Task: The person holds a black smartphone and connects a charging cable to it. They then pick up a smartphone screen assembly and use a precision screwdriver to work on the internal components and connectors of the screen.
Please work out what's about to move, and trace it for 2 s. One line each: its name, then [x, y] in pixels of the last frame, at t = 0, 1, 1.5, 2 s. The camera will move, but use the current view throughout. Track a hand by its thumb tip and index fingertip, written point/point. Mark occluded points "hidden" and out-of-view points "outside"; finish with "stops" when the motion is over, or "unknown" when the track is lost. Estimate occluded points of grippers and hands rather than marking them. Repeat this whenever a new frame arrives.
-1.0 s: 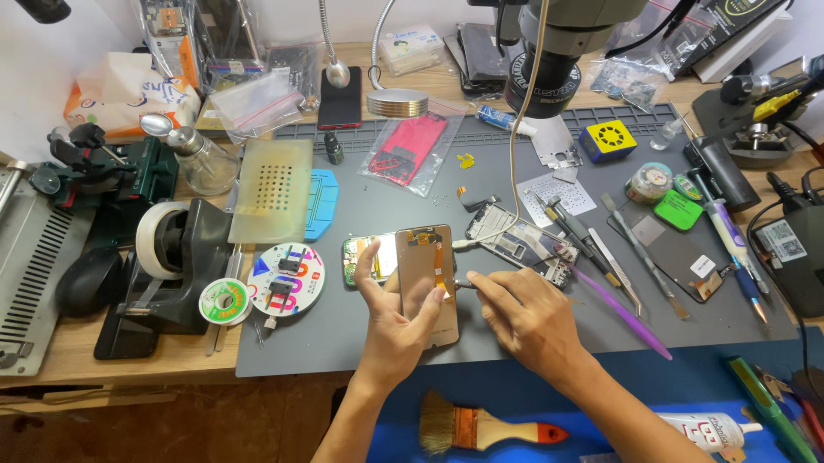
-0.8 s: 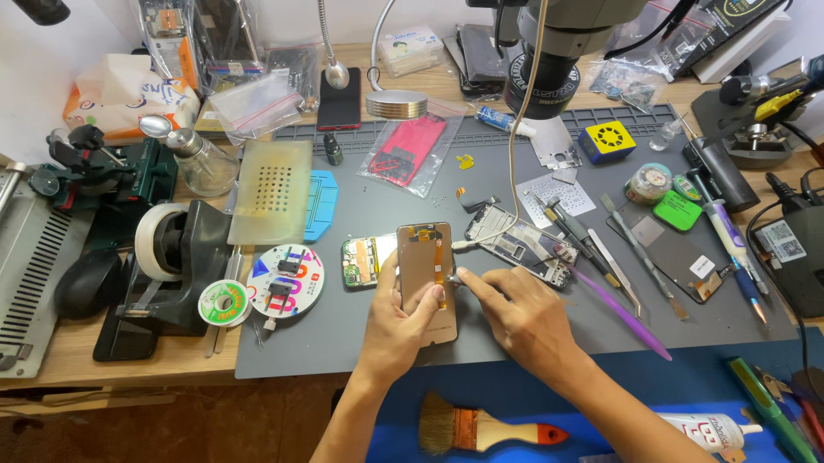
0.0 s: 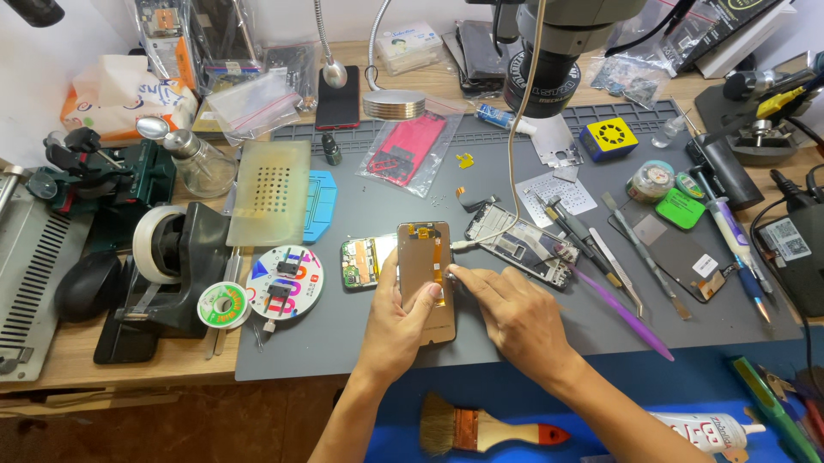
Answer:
right hand: [480, 293]/[455, 267] [470, 290]/[444, 260] [472, 290]/[442, 260] [457, 285]/[440, 259]

